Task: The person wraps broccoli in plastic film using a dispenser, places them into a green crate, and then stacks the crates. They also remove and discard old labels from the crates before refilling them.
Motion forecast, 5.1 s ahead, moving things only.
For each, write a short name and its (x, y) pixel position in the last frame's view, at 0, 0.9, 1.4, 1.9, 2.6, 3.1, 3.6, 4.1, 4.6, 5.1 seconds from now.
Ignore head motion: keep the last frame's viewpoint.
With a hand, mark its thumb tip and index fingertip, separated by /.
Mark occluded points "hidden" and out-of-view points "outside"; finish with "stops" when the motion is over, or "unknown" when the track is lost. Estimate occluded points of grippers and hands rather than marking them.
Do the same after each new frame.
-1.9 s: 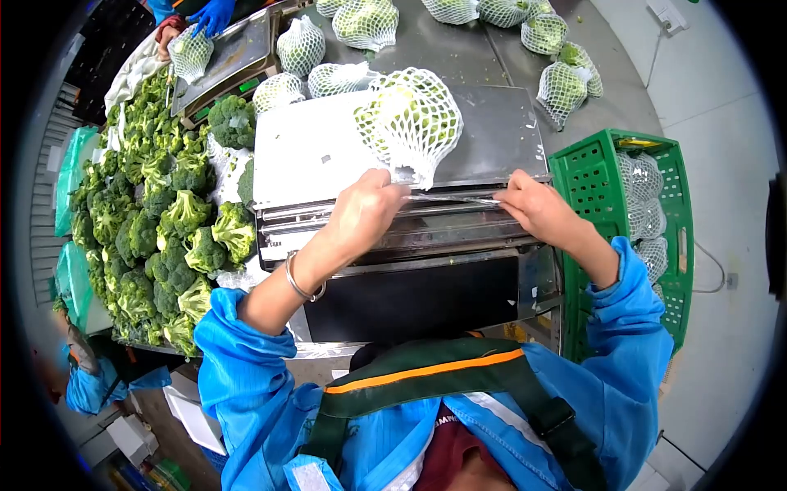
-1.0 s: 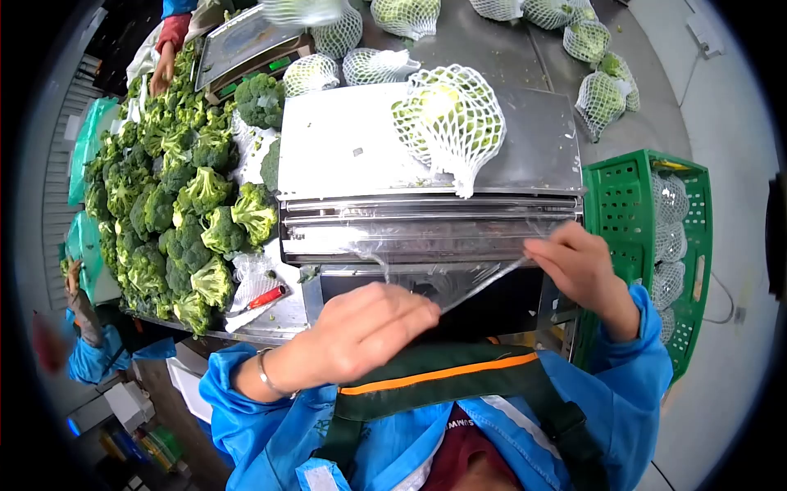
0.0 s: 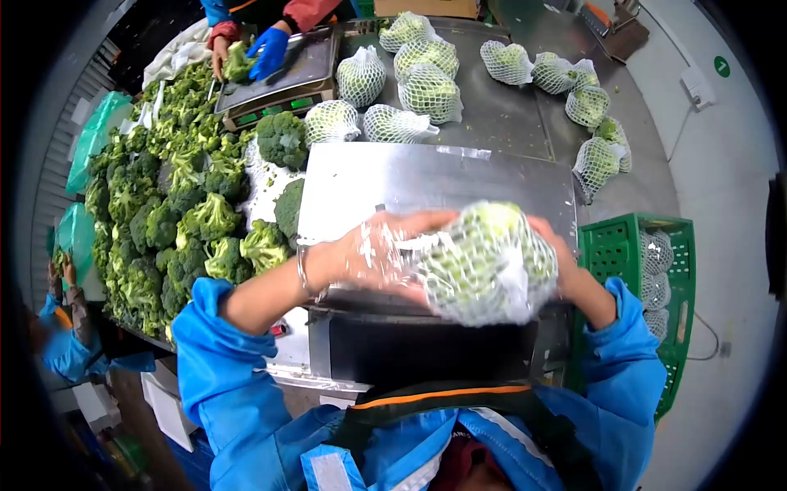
broccoli in white foam net: (487, 264) (449, 379) (426, 412) (547, 413) (670, 399) (667, 399) (638, 368) (653, 328) stops
broccoli in white foam net: (429, 93) (429, 93) (429, 93) (429, 93) (429, 93) (429, 93) (429, 93) (429, 93) (454, 68) (467, 204)
clear plastic film: (473, 260) (447, 386) hidden hidden hidden hidden hidden hidden hidden (448, 301)
left hand: (429, 309)/(454, 217) (350, 359)/(365, 364) (445, 389)/(450, 399) (605, 390)/(604, 377) (642, 398)/(653, 389) (624, 417)/(634, 396) (611, 250)/(627, 234) (382, 112)/(365, 87) (388, 130)/(381, 83) (350, 288)/(328, 276)
right hand: (512, 280)/(509, 223) (533, 392)/(520, 396) (446, 412)/(442, 400) (596, 429)/(600, 399) (680, 410)/(684, 395) (681, 409)/(685, 394) (663, 374)/(663, 377) (480, 106)/(481, 73) (459, 64)/(463, 40) (543, 279)/(566, 284)

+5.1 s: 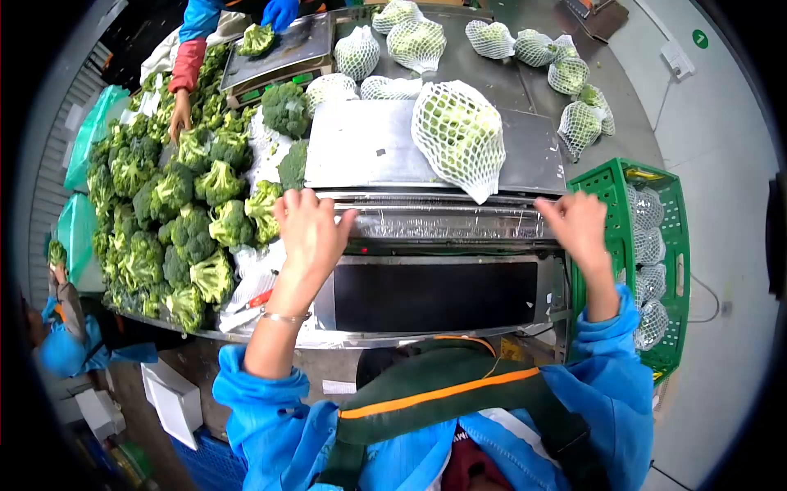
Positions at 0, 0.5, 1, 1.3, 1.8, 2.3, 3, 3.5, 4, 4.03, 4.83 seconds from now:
broccoli in white foam net: (459, 135) (459, 135) (454, 129) (473, 183) (463, 315) (445, 359) (593, 320) (652, 264) stops
broccoli in white foam net: (391, 88) (391, 88) (391, 88) (391, 88) (391, 88) (391, 88) (391, 88) (391, 88) (395, 79) (397, 80) (461, 135)
clear plastic film: (449, 221) (481, 239) (454, 120) (474, 176) (460, 300) (440, 353) hidden hidden hidden hidden hidden
left hand: (356, 212)/(336, 202) (330, 247)/(330, 273) (409, 141)/(425, 87) (438, 212)/(434, 133) (393, 329)/(416, 338) (359, 339)/(372, 351) (608, 384)/(627, 363) (401, 91)/(396, 76) (390, 78)/(379, 76) (388, 77)/(379, 77) (408, 191)/(394, 152)
right hand: (535, 203)/(558, 211) (613, 262)/(623, 262) (484, 146)/(483, 95) (512, 217)/(503, 152) (524, 329)/(509, 315) (520, 339)/(510, 349) (630, 345)/(630, 314) (665, 255)/(672, 253) (617, 208)/(621, 203) (617, 207)/(621, 202) (518, 182)/(534, 135)

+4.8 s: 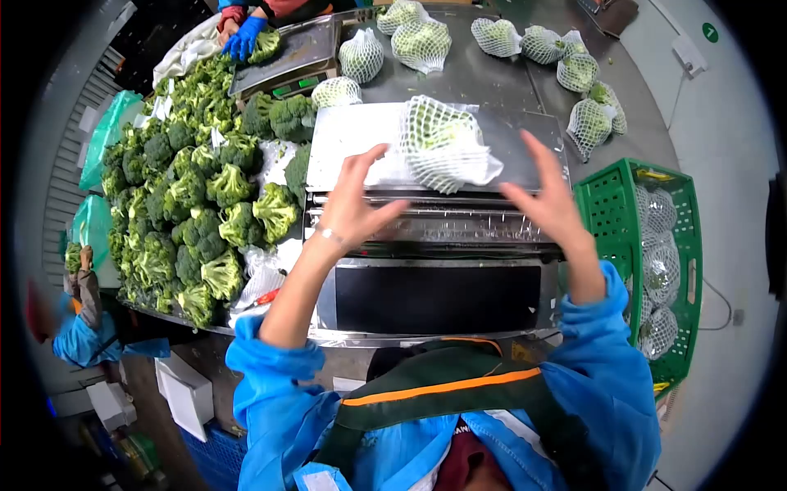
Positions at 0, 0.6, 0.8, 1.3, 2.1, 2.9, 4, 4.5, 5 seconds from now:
broccoli in white foam net: (445, 145) (445, 145) (445, 145) (467, 170) (460, 300) (487, 378) (645, 330) stops
green plastic crate: (642, 264) (642, 264) (642, 264) (642, 264) (642, 264) (642, 264) (638, 293) (595, 407) outside
clear plastic film: hidden (459, 230) (460, 99) (461, 168) (455, 302) hidden hidden hidden hidden
left hand: (398, 196)/(383, 158) (298, 218)/(311, 238) (344, 74)/(367, 66) (420, 195)/(434, 124) (378, 290)/(387, 299) (514, 331)/(522, 331) (661, 184)/(666, 160) unknown
right hand: (511, 185)/(528, 136) (621, 239)/(623, 242) (591, 99)/(579, 83) (491, 165)/(475, 153) (537, 310)/(526, 315) (535, 398)/(527, 350) (651, 396)/(653, 397) unknown

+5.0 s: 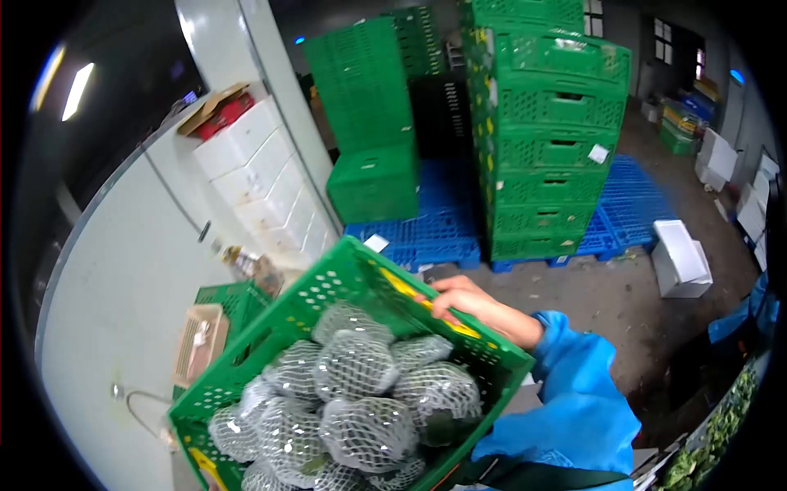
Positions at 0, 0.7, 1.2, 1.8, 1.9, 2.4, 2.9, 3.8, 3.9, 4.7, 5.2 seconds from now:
green plastic crate: (344, 393) (604, 98) (559, 28) (582, 33) (583, 38) (564, 38) (590, 29) hidden hidden hidden hidden
green plastic crate: (373, 168) (373, 168) (373, 168) (373, 168) (373, 168) (373, 168) (373, 168) (373, 168) (373, 168) (367, 196) (361, 213)
left hand: (225, 478)/(229, 485) (472, 63)/(466, 59) outside outside outside (521, 30)/(509, 31) (529, 47)/(509, 44) (451, 327)/(448, 327) (422, 332)/(419, 332) (367, 276)/(368, 280) (348, 235)/(347, 235)
right hand: (465, 302)/(447, 294) (693, 94)/(685, 78) (680, 46)/(682, 40) (702, 65)/(702, 62) (703, 72)/(703, 69) (704, 79)/(705, 81) (707, 79)/(710, 81) (448, 293)/(447, 294) (438, 291)/(440, 289) (377, 190)/(375, 184) (366, 202)/(370, 198)

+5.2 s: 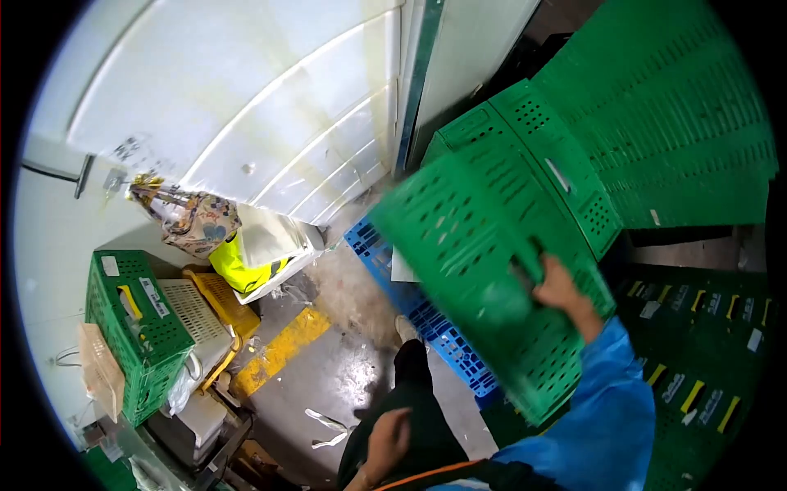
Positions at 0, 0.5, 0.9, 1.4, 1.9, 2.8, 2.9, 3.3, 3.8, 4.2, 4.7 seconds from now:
green plastic crate: (494, 276) outside outside outside (156, 490) (165, 481) stops
left hand: (408, 424)/(408, 412) outside outside outside outside unknown
right hand: (528, 281)/(542, 259) outside unknown

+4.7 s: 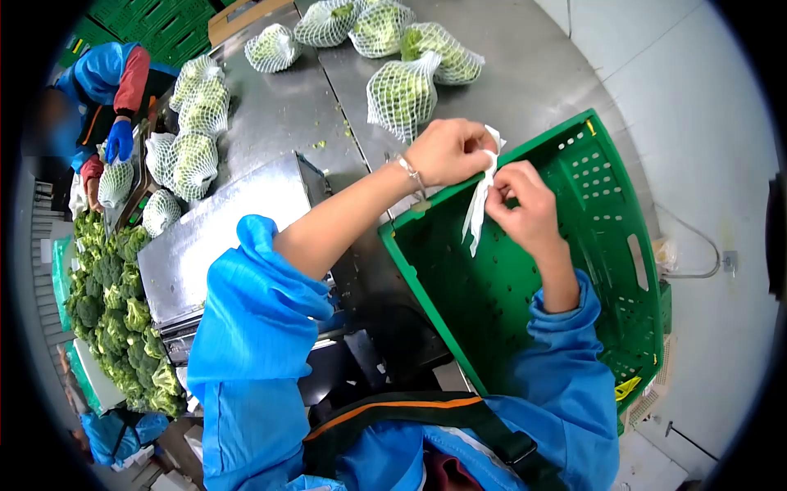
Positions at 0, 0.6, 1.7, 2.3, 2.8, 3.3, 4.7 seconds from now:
broccoli in white foam net: (401, 96) (401, 96) (401, 96) (360, 81) (147, 301) (153, 314) (165, 323)
white label strip: (481, 196) (476, 207) (366, 185) (370, 216) (213, 441) hidden hidden
clear plastic film: hidden hidden hidden hidden hidden (202, 358) (178, 312)
left hand: (483, 157)/(486, 152) (487, 163)/(476, 155) (267, 170)/(275, 136) (432, 262)/(430, 259) (224, 467)/(220, 465) (167, 373)/(159, 369) (170, 355)/(144, 301)
right hand: (494, 190)/(500, 183) (491, 184)/(499, 179) (377, 54)/(369, 56) (368, 68)/(364, 39) (149, 281)/(126, 285) (272, 326)/(296, 323) (214, 317)/(201, 296)

